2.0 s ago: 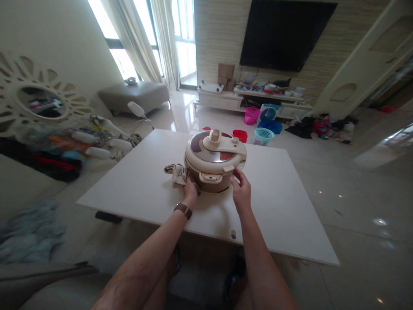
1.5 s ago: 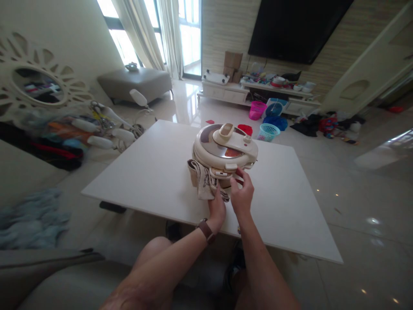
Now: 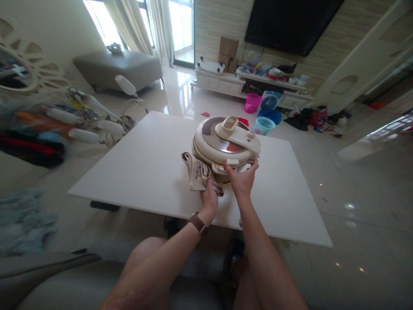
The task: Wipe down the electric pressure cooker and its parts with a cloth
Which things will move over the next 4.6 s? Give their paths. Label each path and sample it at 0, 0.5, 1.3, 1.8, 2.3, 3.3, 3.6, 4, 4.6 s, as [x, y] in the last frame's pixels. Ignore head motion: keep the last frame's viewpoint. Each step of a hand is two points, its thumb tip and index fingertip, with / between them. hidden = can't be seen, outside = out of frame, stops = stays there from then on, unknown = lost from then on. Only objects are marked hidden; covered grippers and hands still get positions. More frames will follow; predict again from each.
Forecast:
beige patterned cloth: [198, 172] [198, 173] [199, 174] [201, 175] [183, 156] [184, 153] [197, 172] [196, 170] [176, 155]
left hand: [209, 176]/[209, 171] [208, 176]/[208, 172] [211, 178]/[210, 174] [214, 178]/[213, 175] [193, 162]/[196, 162] [196, 157]/[194, 152] [211, 176]/[207, 171] [209, 175]/[208, 170] [174, 157]/[179, 152]

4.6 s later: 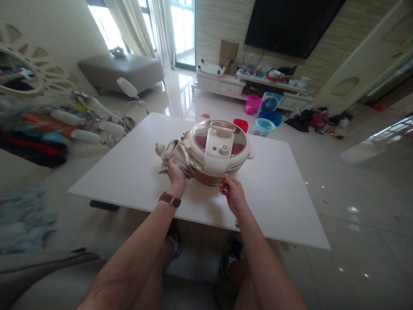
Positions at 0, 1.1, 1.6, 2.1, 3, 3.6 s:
beige patterned cloth: [173, 156] [208, 136] [180, 149] hidden hidden [180, 160]
left hand: [171, 157]/[177, 152] [208, 150]/[214, 135] [185, 160]/[187, 159] unknown
right hand: [224, 172]/[220, 179] [241, 179]/[237, 183] [246, 183]/[241, 185] [241, 183]/[236, 185] [218, 176]/[221, 180] [222, 173]/[221, 180]

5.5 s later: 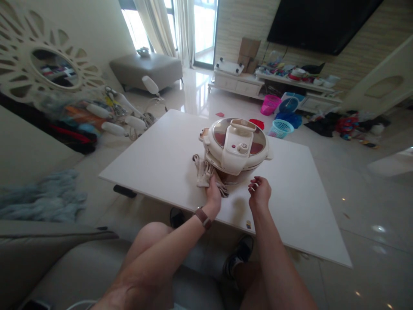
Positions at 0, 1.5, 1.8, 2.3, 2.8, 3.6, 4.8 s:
beige patterned cloth: hidden [196, 151] [199, 157] [198, 160] [206, 155] [223, 141] hidden
right hand: [258, 178]/[256, 178] [254, 178]/[254, 178] [251, 177]/[251, 178] [246, 177]/[246, 178] [250, 178]/[249, 178] [252, 179]/[252, 180] [255, 178]/[254, 179]

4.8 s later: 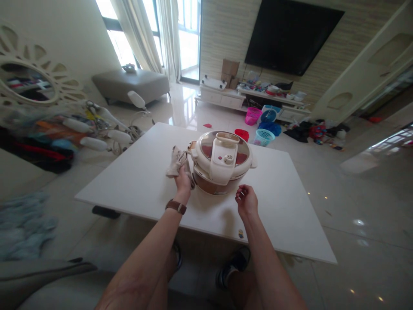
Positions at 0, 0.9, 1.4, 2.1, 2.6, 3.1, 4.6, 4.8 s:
beige patterned cloth: hidden [194, 183] [188, 174] [184, 162] [192, 177] [206, 194] [256, 215] [287, 197]
right hand: [243, 186]/[242, 187] [237, 183]/[238, 185] [240, 185]/[240, 186] [240, 184]/[240, 185] [239, 184]/[238, 185] [242, 184]/[243, 184] [276, 215]/[271, 206] [295, 197]/[297, 191]

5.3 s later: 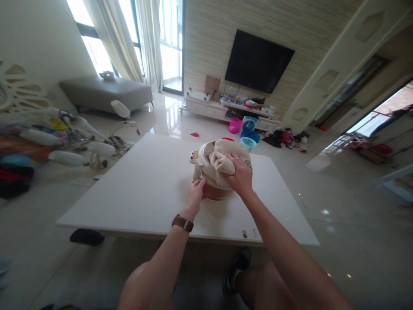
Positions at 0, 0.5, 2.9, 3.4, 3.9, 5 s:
beige patterned cloth: [229, 158] [241, 159] hidden hidden [236, 198] [245, 188]
right hand: [224, 169]/[225, 156] [239, 168]/[242, 161] unknown

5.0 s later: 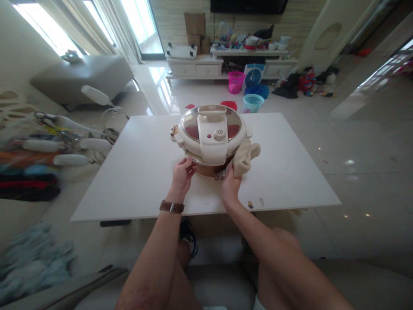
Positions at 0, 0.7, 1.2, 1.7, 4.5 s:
cream and brown electric pressure cooker: [211, 140] [210, 139] [212, 138] [212, 139] [205, 146]
beige patterned cloth: [243, 159] [241, 145] [241, 164] [249, 161] [245, 129]
left hand: [194, 154]/[191, 162] [200, 154]/[196, 161] [200, 154]/[197, 160] [200, 154]/[197, 161] [176, 156]/[178, 164]
right hand: [229, 165]/[230, 162] [228, 161]/[231, 155] [238, 162]/[234, 159] [249, 158]/[244, 154] [244, 141]/[246, 136]

